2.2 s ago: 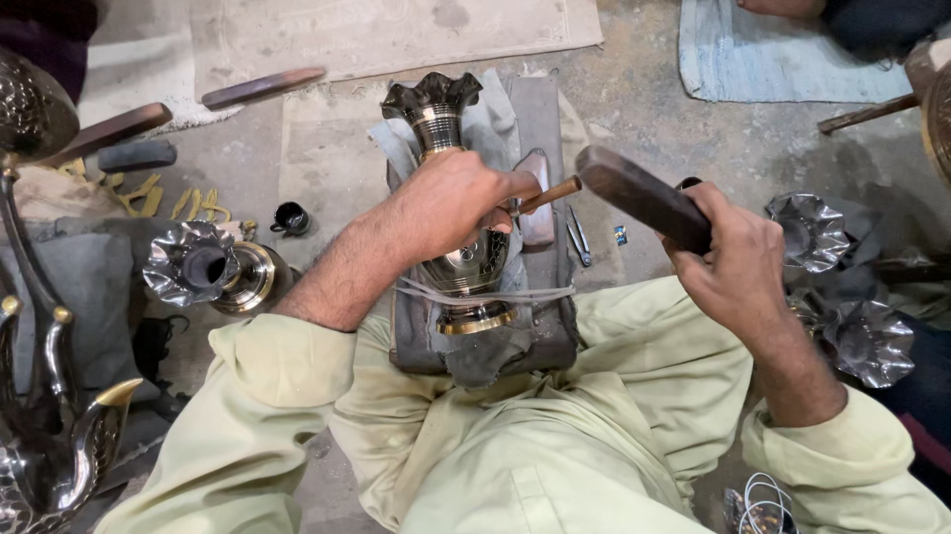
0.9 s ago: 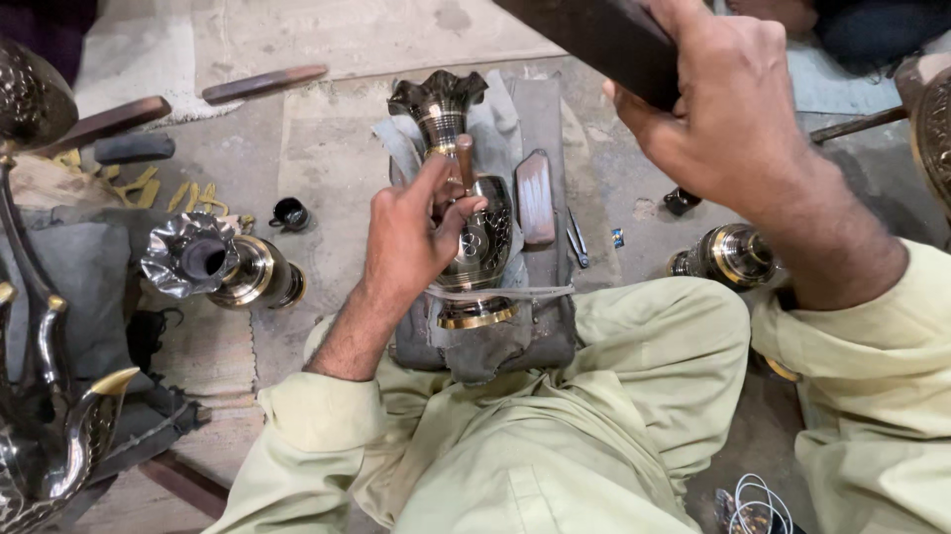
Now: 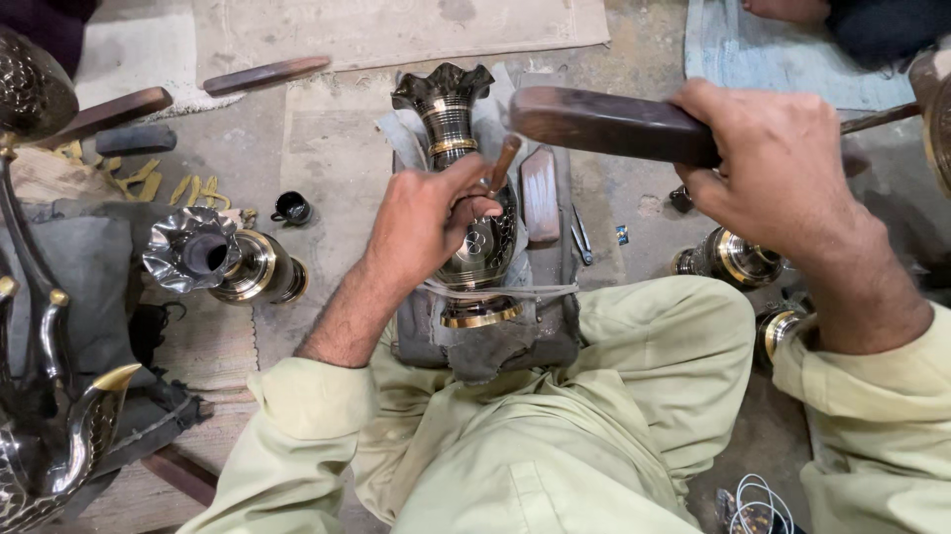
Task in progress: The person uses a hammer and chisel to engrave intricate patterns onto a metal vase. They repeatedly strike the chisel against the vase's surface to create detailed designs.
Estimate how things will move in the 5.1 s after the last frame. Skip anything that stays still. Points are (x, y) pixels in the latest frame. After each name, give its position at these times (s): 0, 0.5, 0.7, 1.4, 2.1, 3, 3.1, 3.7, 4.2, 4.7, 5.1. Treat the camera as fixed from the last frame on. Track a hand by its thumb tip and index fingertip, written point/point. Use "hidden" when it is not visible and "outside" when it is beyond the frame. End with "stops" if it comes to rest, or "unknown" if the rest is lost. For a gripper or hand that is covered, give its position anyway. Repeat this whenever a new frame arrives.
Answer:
dark wooden mallet stick: (676, 133) (687, 193) (679, 206) (673, 130) (542, 91) (643, 111) (656, 122) (671, 159) (685, 164) (674, 92) (594, 81)
small brown chisel: (499, 171) (536, 186) (535, 192) (497, 174) (416, 206) (464, 176) (473, 181) (499, 190) (511, 202) (460, 182) (429, 185)
left hand: (495, 201)/(484, 175) (516, 214)/(527, 182) (512, 220)/(528, 191) (480, 205)/(485, 175) (452, 214)/(432, 207) (477, 210)/(458, 171) (480, 214)/(468, 180) (493, 220)/(488, 186) (493, 227)/(500, 196) (462, 213)/(453, 174) (454, 213)/(433, 194)
right hand: (686, 159)/(680, 113) (689, 214)/(700, 182) (682, 220)/(697, 192) (679, 158)/(680, 112) (519, 100)/(484, 79) (620, 144)/(640, 90) (654, 145)/(635, 89) (684, 196)/(674, 137) (666, 193)/(688, 153) (645, 122)/(674, 85) (588, 115)/(556, 72)

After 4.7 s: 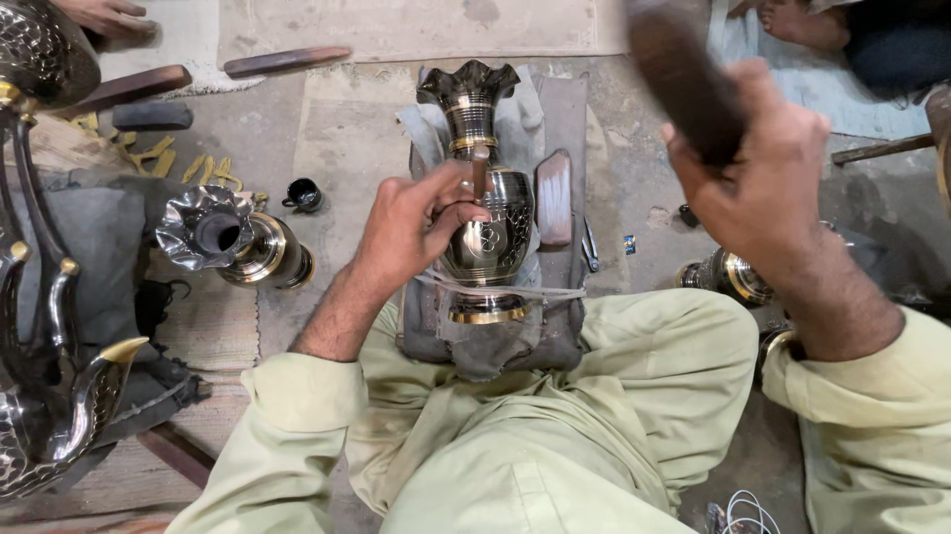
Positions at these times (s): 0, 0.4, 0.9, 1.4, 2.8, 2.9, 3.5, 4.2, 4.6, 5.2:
dark wooden mallet stick: (701, 104) (628, 86) (633, 96) (705, 157) (519, 76) (557, 66) (561, 122) (590, 98) (601, 79) (680, 148)
small brown chisel: (480, 177) (447, 178) (464, 183) (495, 201) (418, 199) (420, 202) (373, 205) (438, 207) (444, 196) (486, 200)
left hand: (479, 208)/(475, 169) (469, 208)/(449, 188) (473, 215)/(464, 177) (468, 221)/(491, 191) (455, 215)/(433, 204) (455, 215)/(432, 203) (412, 220)/(387, 190) (458, 217)/(428, 208) (460, 216)/(441, 203) (471, 220)/(481, 188)
right hand: (671, 131)/(702, 97) (618, 119)/(591, 74) (634, 119)/(604, 66) (686, 193)/(672, 133) (520, 102)/(475, 69) (501, 101)/(468, 73) (549, 159)/(530, 103) (544, 114)/(508, 94) (586, 95)/(548, 51) (671, 174)/(651, 123)

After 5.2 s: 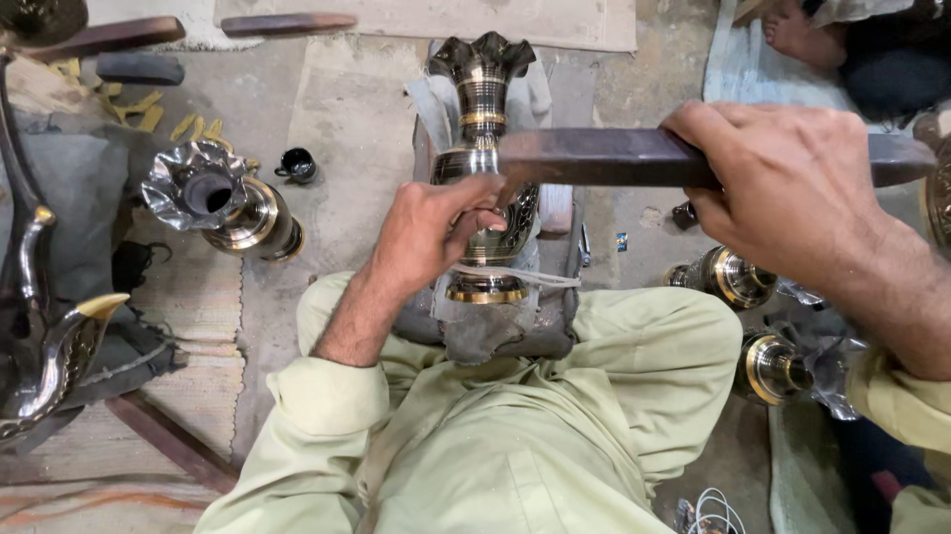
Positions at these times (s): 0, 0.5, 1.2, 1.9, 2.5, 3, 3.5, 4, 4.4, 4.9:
dark wooden mallet stick: (710, 159) (709, 190) (649, 95) (597, 118) (580, 319) (558, 313) (569, 318) (622, 284) (686, 275) (687, 281)
small brown chisel: (505, 194) (518, 218) (440, 182) (417, 205) (341, 241) (405, 206) (502, 171) (556, 225) (548, 236) (551, 232)
left hand: (487, 214)/(501, 182) (473, 237)/(516, 201) (468, 201)/(451, 179) (444, 211)/(423, 205) (372, 264)/(356, 232) (423, 244)/(420, 200) (491, 213)/(497, 176) (523, 240)/(546, 214) (510, 239)/(540, 222) (504, 229)/(540, 218)
right hand: (697, 184)/(685, 131) (700, 204)/(709, 162) (643, 108)/(663, 71) (586, 137)/(554, 114) (555, 349)/(563, 330) (533, 334)/(539, 320) (549, 342)/(553, 314) (605, 308)/(627, 285) (666, 275)/(699, 258) (673, 295)/(694, 264)

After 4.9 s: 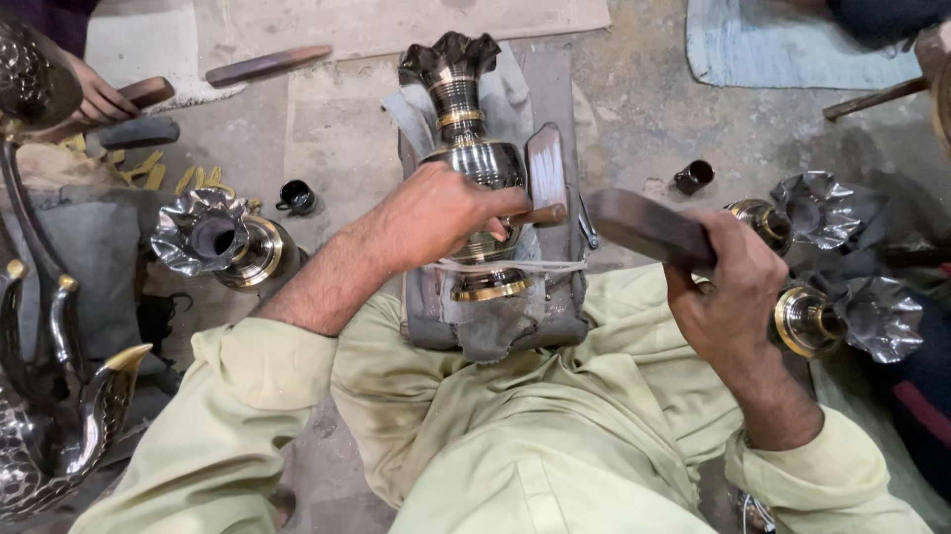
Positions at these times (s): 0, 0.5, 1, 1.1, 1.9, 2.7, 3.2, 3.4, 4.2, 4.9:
dark wooden mallet stick: (681, 242) (631, 209) (678, 140) (666, 151) (713, 227) (690, 213) (679, 213) (641, 166) (699, 174) (663, 245)
small brown chisel: (535, 217) (452, 183) (476, 190) (489, 192) (535, 227) (546, 205) (458, 187) (447, 193) (521, 196) (533, 193)
left hand: (489, 221)/(521, 205) (478, 204)/(450, 190) (485, 210)/(470, 183) (484, 211)/(482, 184) (504, 238)/(528, 216) (515, 225)/(533, 195) (479, 205)/(457, 193) (477, 209)/(455, 202) (503, 220)/(513, 189) (513, 211)/(529, 179)
right hand: (671, 258)/(683, 223) (633, 234)/(634, 195) (637, 143)/(625, 109) (656, 167)/(643, 120) (677, 231)/(712, 213) (675, 226)/(701, 211) (669, 222)/(665, 186) (645, 173)/(649, 134) (689, 185)/(685, 148) (667, 259)/(664, 225)

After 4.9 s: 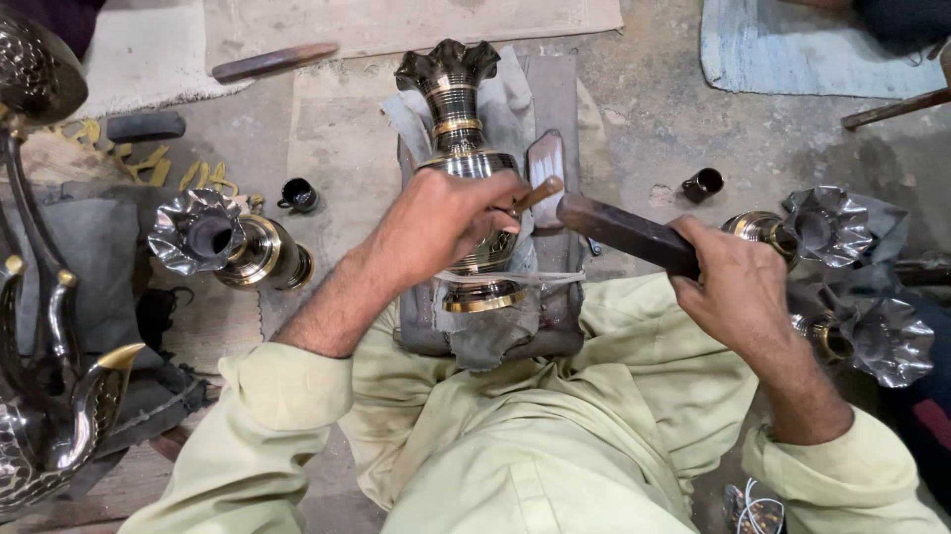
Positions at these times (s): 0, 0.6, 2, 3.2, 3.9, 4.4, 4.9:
dark wooden mallet stick: (669, 249) (693, 228) (686, 175) (684, 137) (666, 227) (703, 207) (689, 180)
small brown chisel: (532, 197) (560, 206) (453, 183) (502, 183) (454, 132) (554, 188) (545, 179)
left hand: (511, 215)/(528, 184) (529, 227)/(544, 196) (474, 200)/(456, 181) (497, 206)/(496, 173) (487, 173)/(469, 138) (521, 220)/(541, 181) (520, 209)/(528, 176)
right hand: (673, 264)/(671, 229) (678, 236)/(700, 211) (679, 187)/(669, 149) (685, 155)/(686, 119) (657, 254)/(672, 226) (652, 229)/(674, 208) (666, 203)/(694, 176)

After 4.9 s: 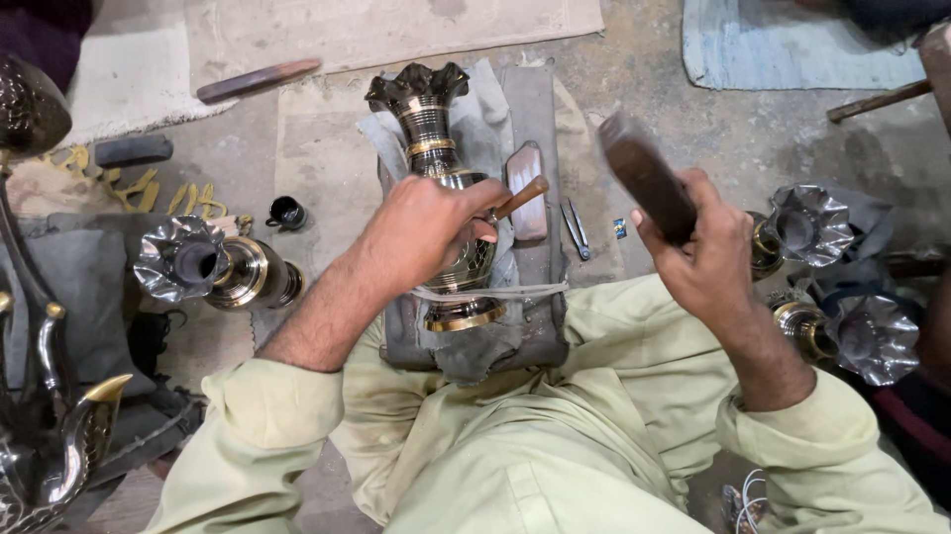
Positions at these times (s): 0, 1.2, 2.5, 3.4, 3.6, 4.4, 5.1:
dark wooden mallet stick: (660, 193) (595, 113) (634, 213) (650, 118) (610, 92) (579, 52) (631, 98)
small brown chisel: (516, 200) (424, 208) (483, 163) (487, 174) (462, 177) (421, 208) (458, 169)
left hand: (493, 230)/(498, 198) (455, 221)/(428, 220) (486, 207)/(479, 170) (480, 211)/(468, 184) (468, 209)/(451, 179) (452, 217)/(427, 218) (453, 205)/(456, 164)
right hand: (639, 216)/(665, 189) (603, 127)/(601, 89) (613, 251)/(612, 212) (636, 155)/(663, 124) (624, 125)/(631, 85) (593, 88)/(578, 31) (616, 123)/(634, 81)

